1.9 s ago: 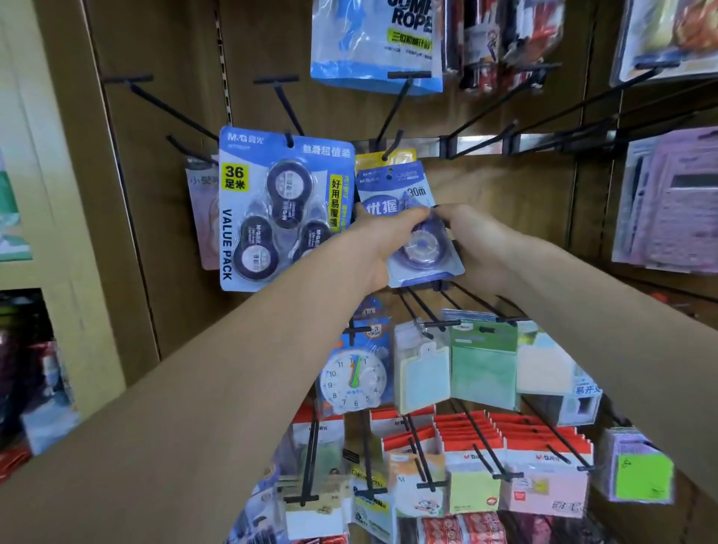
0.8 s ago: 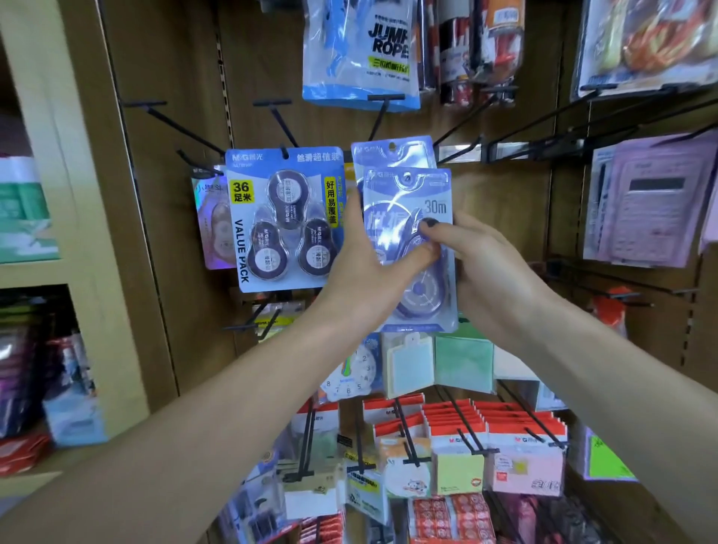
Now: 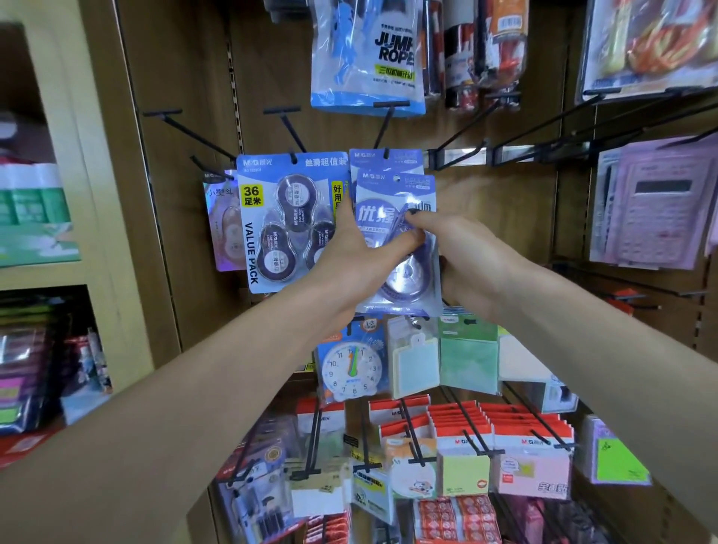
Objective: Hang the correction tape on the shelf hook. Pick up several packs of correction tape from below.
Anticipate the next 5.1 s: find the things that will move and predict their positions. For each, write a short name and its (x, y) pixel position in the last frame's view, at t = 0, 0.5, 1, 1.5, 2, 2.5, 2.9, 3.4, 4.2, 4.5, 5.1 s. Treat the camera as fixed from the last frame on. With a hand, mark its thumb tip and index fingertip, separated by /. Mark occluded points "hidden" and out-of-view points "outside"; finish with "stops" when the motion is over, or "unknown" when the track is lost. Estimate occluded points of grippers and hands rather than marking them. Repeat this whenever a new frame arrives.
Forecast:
purple 30m correction tape pack: (398, 242) (397, 233) (394, 242) (401, 216) (392, 213) (381, 211) (381, 213) (377, 224) hidden hidden hidden
left hand: (432, 227)/(372, 190) (409, 250)/(371, 223) (408, 255)/(378, 251) (413, 251)/(373, 236) (404, 238)/(373, 198) (414, 255)/(377, 219) (416, 273)/(389, 245) (390, 311)/(412, 296) outside outside outside
right hand: (403, 220)/(392, 222) (400, 215)/(397, 225) (398, 220)/(394, 225) (412, 198)/(407, 188) (397, 186)/(395, 189) (384, 197)/(390, 214) (379, 196)/(387, 217) (435, 246)/(442, 236) outside outside outside

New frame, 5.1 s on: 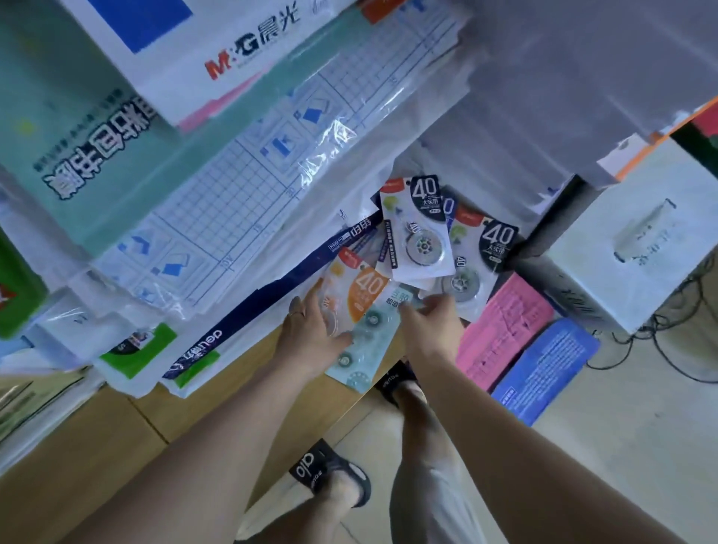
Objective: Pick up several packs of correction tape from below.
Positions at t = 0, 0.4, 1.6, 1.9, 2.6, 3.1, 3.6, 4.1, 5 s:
orange 40 correction tape pack: (348, 294) (346, 291) (364, 260) (372, 259) (399, 312) (361, 308) (341, 293) (345, 294) (342, 46)
black 40 correction tape pack: (476, 261) (475, 251) (426, 224) (422, 221) (425, 246) (445, 266) (412, 240) (399, 231) hidden
blue 40 correction tape pack: (440, 228) (440, 228) hidden hidden hidden hidden (439, 257) (422, 246) hidden
left hand: (357, 334)/(316, 280) (348, 317)/(319, 284) (381, 245)/(370, 246) (391, 245)/(385, 242) (423, 299)/(406, 287) (373, 304)/(357, 291) (347, 284)/(346, 281) (353, 283)/(350, 276) unknown
right hand: (405, 305)/(423, 302) (446, 275)/(503, 251) (428, 233)/(439, 221) (414, 233)/(417, 234) (429, 268)/(426, 274) (432, 272)/(427, 276) (395, 246)/(408, 254) (367, 234)/(376, 252) unknown

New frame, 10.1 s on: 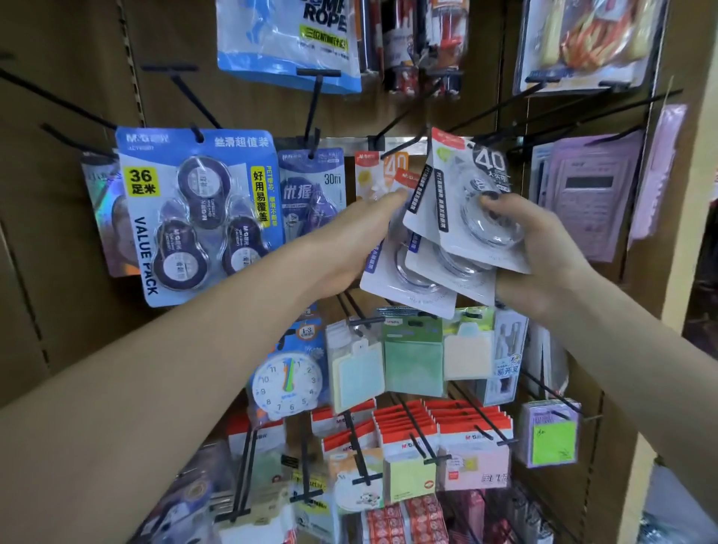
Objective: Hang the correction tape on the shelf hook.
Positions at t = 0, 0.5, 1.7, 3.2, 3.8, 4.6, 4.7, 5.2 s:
black 40 correction tape pack: (478, 202) (497, 211) (508, 181) (430, 196) (447, 203) (465, 235) (468, 235) (481, 232)
black 40 correction tape pack: (432, 196) (442, 206) (445, 181) hidden hidden (409, 227) (411, 227) (422, 228)
blue 40 correction tape pack: (407, 249) (404, 215) (422, 192) (384, 199) (371, 191) stops
blue 40 correction tape pack: (451, 245) (490, 263) (530, 249) (426, 240) (440, 246) (413, 210) (418, 209) (445, 204)
left hand: (405, 195)/(413, 220) (404, 181)/(398, 207) (403, 164)/(406, 182) (388, 181)/(375, 207) (399, 194)/(407, 214) (400, 233)/(388, 200) (401, 234)/(389, 197) (414, 230)/(401, 189)
right hand: (476, 203)/(454, 198) (494, 217)/(471, 211) (503, 189)/(486, 183) (406, 209)/(428, 197) (443, 206)/(421, 192) (460, 258)/(426, 234) (461, 258)/(431, 229) (477, 255)/(446, 222)

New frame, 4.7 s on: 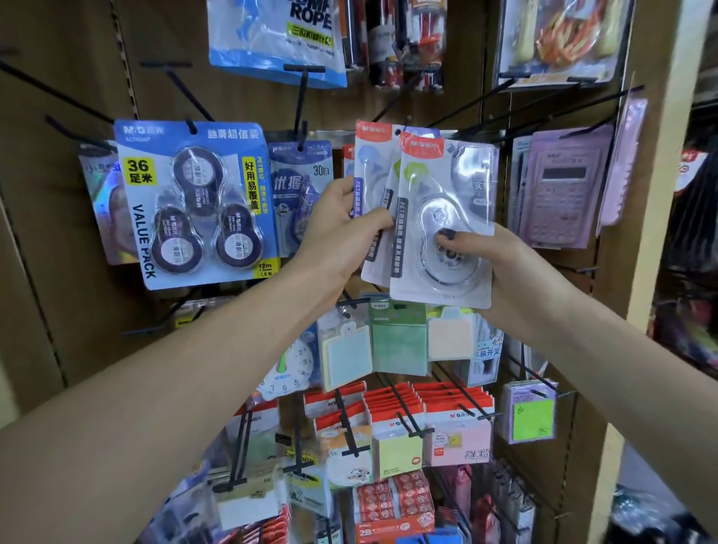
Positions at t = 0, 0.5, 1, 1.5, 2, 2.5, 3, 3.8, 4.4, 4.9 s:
black 40 correction tape pack: (444, 220) (455, 217) (454, 211) (420, 195) (423, 205) (443, 219) (459, 196) (426, 202) (435, 217) (429, 191)
black 40 correction tape pack: (393, 213) (402, 214) (402, 207) (393, 206) (387, 206) (389, 217) (400, 178) (373, 192) (373, 195) (366, 195)
blue 40 correction tape pack: (379, 185) (400, 180) (396, 188) (366, 191) (363, 193) (363, 193) (363, 193) hidden hidden hidden
left hand: (384, 220)/(373, 186) (396, 216)/(385, 178) (393, 210)/(386, 182) (382, 173)/(374, 189) (397, 195)/(386, 209) (407, 208)/(395, 218) (398, 177)/(392, 177) (386, 187)/(350, 182) (384, 195)/(370, 204) (413, 202)/(393, 196)
right hand: (437, 241)/(411, 215) (451, 238)/(424, 208) (449, 223)/(422, 209) (412, 200)/(402, 190) (415, 212)/(408, 204) (439, 234)/(416, 218) (453, 217)/(434, 202) (417, 207)/(409, 201) (431, 216)/(421, 216) (434, 206)/(424, 187)

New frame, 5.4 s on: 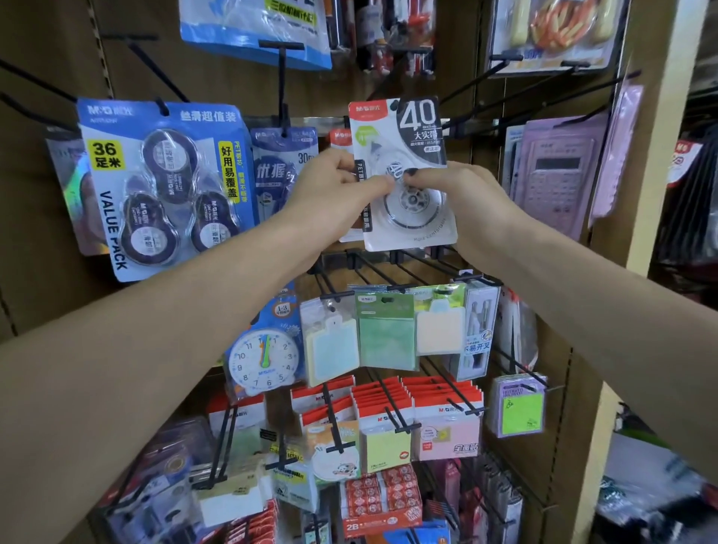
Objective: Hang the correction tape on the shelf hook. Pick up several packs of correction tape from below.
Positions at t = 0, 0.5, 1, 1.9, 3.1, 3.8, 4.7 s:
black 40 correction tape pack: (402, 174) (373, 183) (367, 182) hidden hidden hidden hidden
left hand: (394, 178)/(373, 169) (381, 198)/(352, 177) (372, 221)/(363, 208) outside outside outside outside
right hand: (406, 182)/(400, 174) (364, 193)/(371, 209) (376, 204)/(405, 209) (461, 497)/(463, 495) outside outside outside

